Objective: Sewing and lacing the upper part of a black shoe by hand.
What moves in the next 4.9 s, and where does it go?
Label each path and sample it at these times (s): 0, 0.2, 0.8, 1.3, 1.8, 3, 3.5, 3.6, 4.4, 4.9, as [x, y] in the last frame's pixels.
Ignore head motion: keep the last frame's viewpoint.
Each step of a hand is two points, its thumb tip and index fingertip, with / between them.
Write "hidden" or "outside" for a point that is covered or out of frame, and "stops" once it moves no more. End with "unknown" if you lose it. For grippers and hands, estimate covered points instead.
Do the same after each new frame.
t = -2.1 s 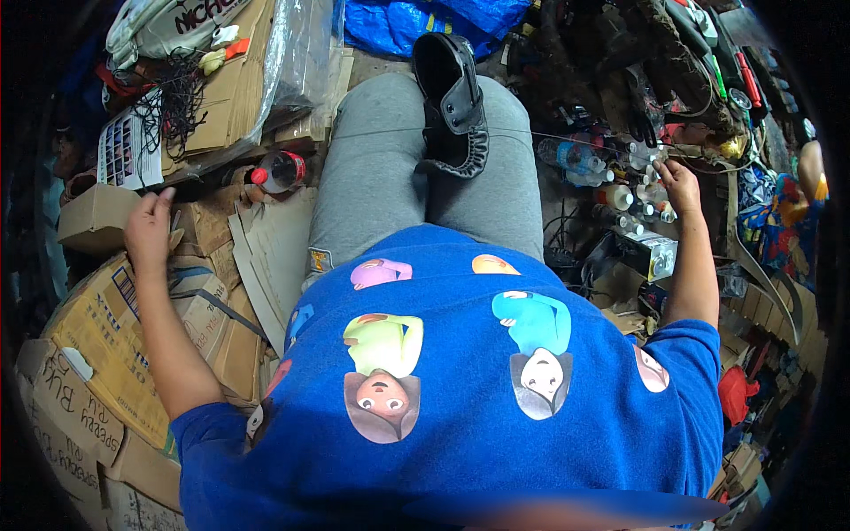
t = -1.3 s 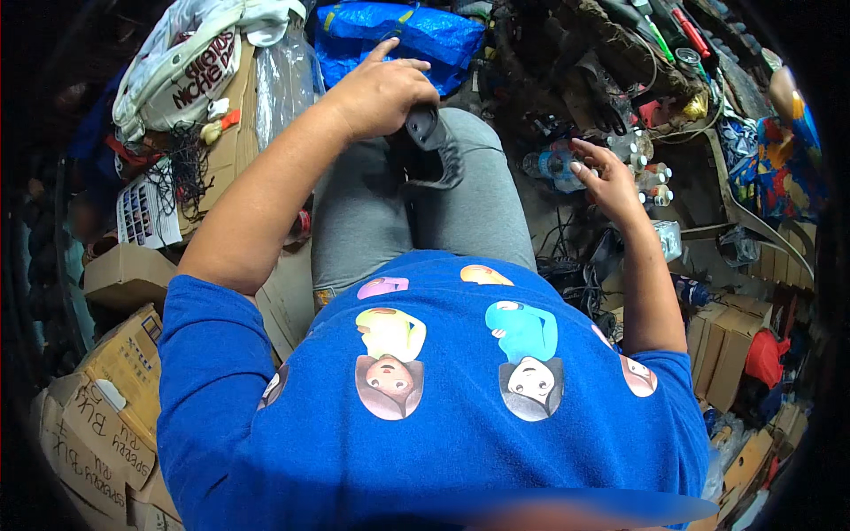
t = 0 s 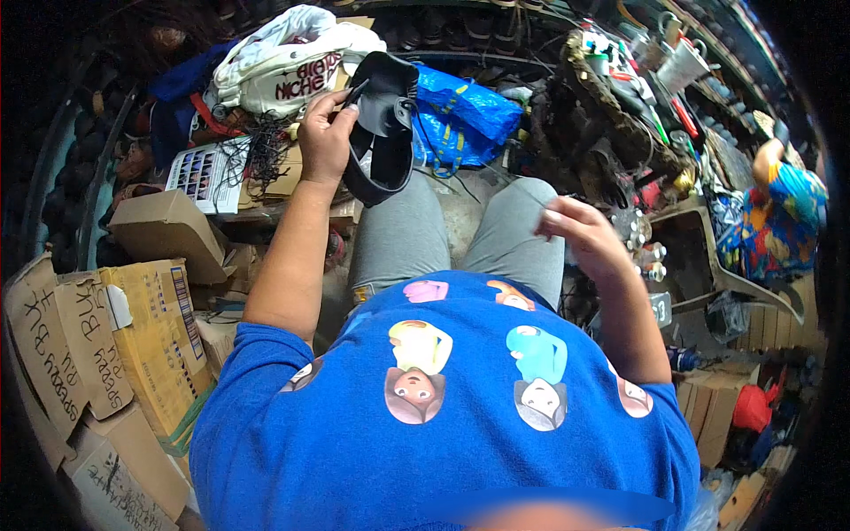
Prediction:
black leather shoe upper: [381, 126] [369, 148] [404, 217] [407, 218] [405, 218] [412, 216] [406, 178] [407, 159] [412, 143] [404, 185]
sewing needle with black thread: [542, 206] [608, 203] [498, 192] [417, 190] [416, 190] [412, 187] [427, 169] [430, 165] [463, 127] [428, 159]
left hand: [353, 108]/[352, 96] [336, 129]/[343, 121] [385, 187]/[392, 185] [392, 185]/[398, 188] [386, 185]/[395, 186] [400, 193]/[397, 191] [386, 169]/[393, 155] [382, 159]/[393, 140] [376, 158]/[393, 135] [393, 185]/[421, 183]
right hand: [548, 218]/[542, 230] [627, 220]/[621, 224] [747, 195]/[742, 191] [428, 198]/[420, 188] [427, 195]/[426, 188] [421, 192]/[422, 186] [440, 152]/[445, 133] [444, 121]/[453, 89] [466, 133]/[475, 141] [443, 164]/[438, 156]

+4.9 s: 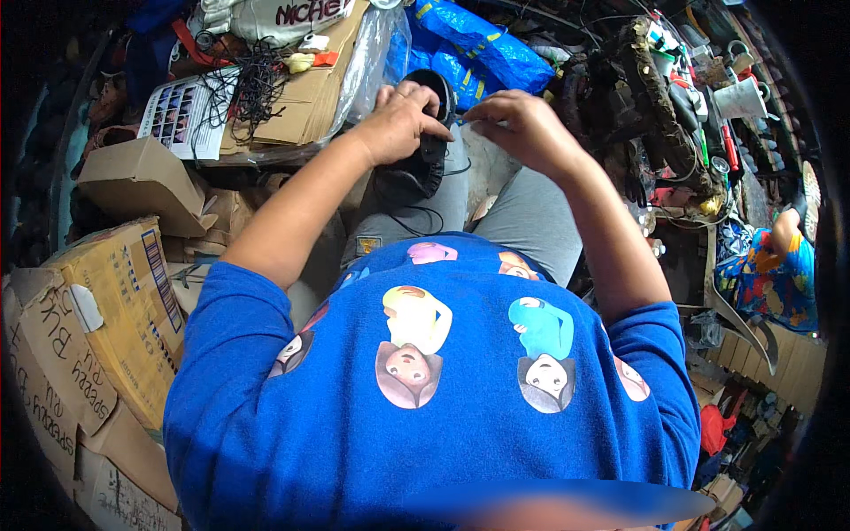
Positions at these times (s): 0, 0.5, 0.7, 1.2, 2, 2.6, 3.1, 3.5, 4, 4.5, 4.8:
black leather shoe upper: [418, 137] [412, 139] [410, 140] [403, 132] [384, 130] [442, 140] [415, 92] [395, 53] [388, 95] [408, 131] [414, 131]
sewing needle with black thread: [460, 121] [439, 140] hidden hidden hidden [469, 138] [493, 110] [582, 280] [569, 228] [541, 199] [522, 181]
left hand: [408, 139]/[441, 140] [432, 142]/[449, 109] [433, 146]/[424, 132] [422, 137]/[411, 133] [400, 147]/[401, 140] [443, 151]/[454, 145] [431, 80]/[426, 87] [421, 49]/[424, 49] [401, 98]/[401, 97] [409, 143]/[401, 115] [415, 148]/[407, 138]
right hand: [477, 130]/[471, 119] [449, 159]/[449, 158] [472, 162]/[464, 160] [481, 173]/[473, 170] [693, 148]/[680, 147] [469, 157]/[467, 134] [544, 90]/[530, 118] [591, 285]/[593, 279] [571, 241]/[579, 228] [629, 237]/[636, 232] [690, 233]/[688, 223]

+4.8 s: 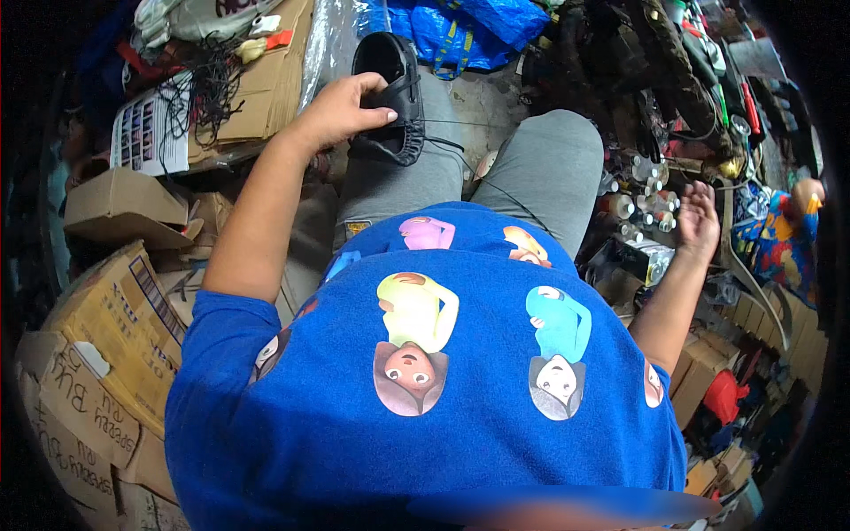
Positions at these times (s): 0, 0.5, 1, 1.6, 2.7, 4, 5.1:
black leather shoe upper: [389, 98] [397, 100] [394, 100] [420, 113] [413, 95] [396, 94] [395, 95]
sewing needle with black thread: [519, 142] [465, 106] [427, 121] [468, 130] hidden [365, 65] [437, 105]
left hand: [393, 117]/[384, 106] [404, 122]/[381, 111] [399, 124]/[387, 114] [439, 121]/[454, 110] [413, 118]/[417, 106] [318, 56]/[336, 42] [429, 102]/[416, 85]
right hand: [706, 192]/[705, 181] [506, 131]/[484, 111] [446, 125]/[444, 116] [470, 130]/[461, 125] [442, 138]/[451, 82] [420, 125]/[416, 82] [447, 111]/[443, 103]

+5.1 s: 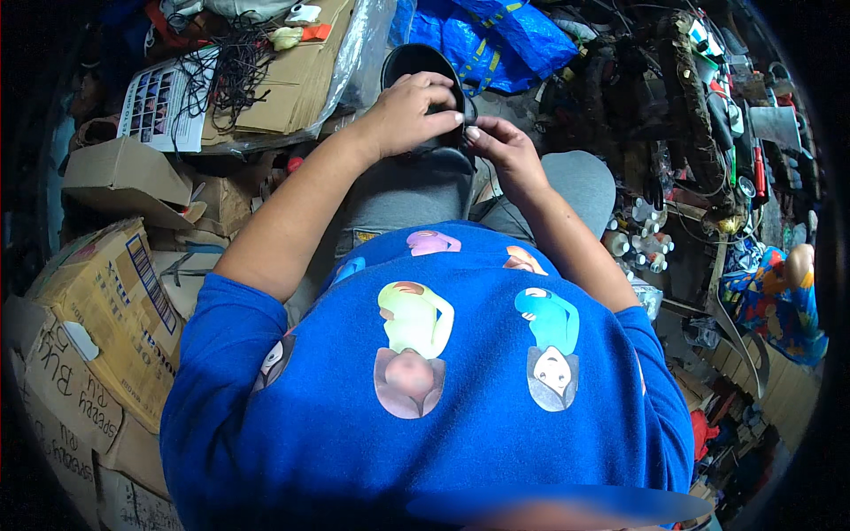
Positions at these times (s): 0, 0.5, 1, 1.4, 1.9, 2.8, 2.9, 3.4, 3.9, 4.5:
black leather shoe upper: [425, 109] [405, 110] [396, 110] [405, 112] [401, 112] [437, 122] [437, 122] [445, 125] [445, 125] [430, 102]
sewing needle with black thread: [464, 126] [553, 101] [499, 110] [450, 123] [440, 132] [486, 138] [485, 138] hidden hidden hidden
left hand: [458, 124]/[448, 103] [419, 122]/[417, 109] [403, 123]/[403, 115] [411, 132]/[413, 114] [397, 134]/[412, 116] [450, 128]/[458, 117] [449, 128]/[460, 118] [459, 128]/[471, 116] [459, 129]/[469, 114] [424, 115]/[433, 93]
right hand: [473, 134]/[469, 125] [570, 103]/[559, 104] [744, 202]/[736, 191] [472, 131]/[463, 119] [461, 138]/[449, 127] [484, 135]/[473, 131] [484, 134]/[472, 130] [488, 143]/[480, 136] [488, 141]/[476, 133] [461, 149]/[461, 106]

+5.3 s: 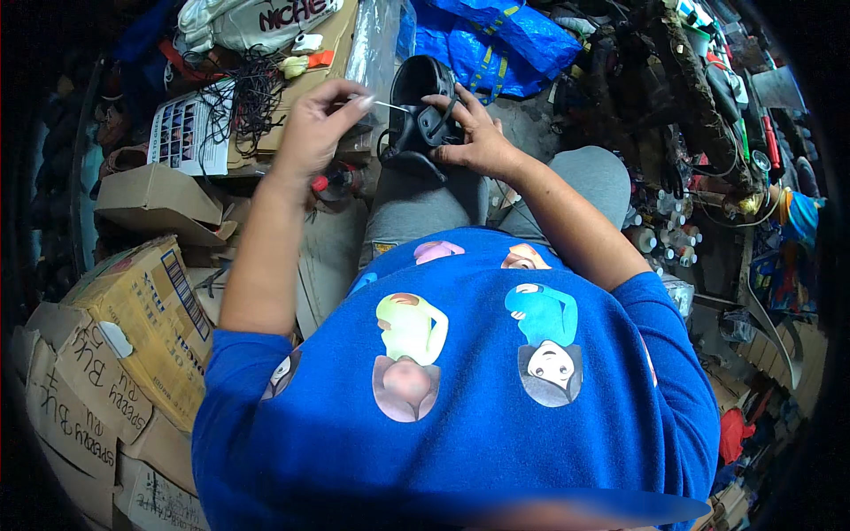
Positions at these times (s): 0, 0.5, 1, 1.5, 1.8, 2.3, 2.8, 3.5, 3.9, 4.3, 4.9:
second sewing needle with black thread: hidden hidden hidden [667, 180] [702, 195] [502, 140] [470, 147] [479, 148] [475, 146] [470, 144] [465, 145]
right hand: [435, 159]/[428, 103] [435, 159]/[428, 100] [497, 184]/[499, 171] [692, 181]/[687, 172] [739, 202]/[736, 187] [533, 155]/[524, 140] [490, 159]/[482, 146] [491, 156]/[484, 150] [489, 155]/[482, 149] [484, 154]/[478, 148] [472, 152]/[467, 147]

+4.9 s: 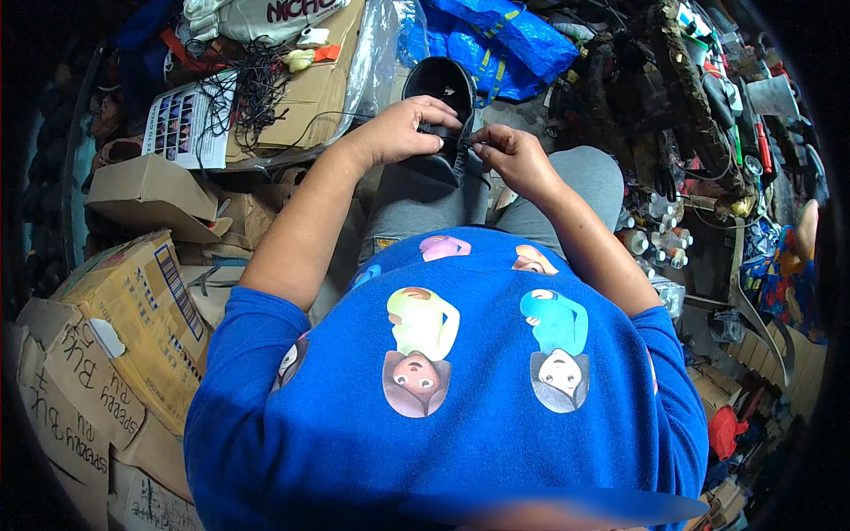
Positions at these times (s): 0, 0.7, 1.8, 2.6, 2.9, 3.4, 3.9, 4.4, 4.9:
black leather shoe upper: [438, 119] [488, 120] [509, 191] [509, 191] [509, 191] [509, 191] [509, 191] [501, 185] [500, 186]
second sewing needle with black thread: [466, 145] [449, 100] hidden [615, 184] [585, 174] hidden hidden hidden hidden
left hand: [442, 146]/[455, 126] [425, 87]/[426, 77] [435, 176]/[416, 167] [600, 172]/[611, 155] [545, 154]/[553, 148] [207, 144]/[209, 126] [493, 198]/[480, 194] [459, 187]/[434, 185] [513, 281]/[509, 270]
right hand: [473, 151]/[467, 146] [519, 143]/[526, 110] [727, 199]/[729, 175] [639, 206]/[640, 198] [615, 195]/[618, 188] [657, 272]/[654, 252] [585, 200]/[584, 215] [607, 227]/[624, 248] [596, 242]/[574, 218]

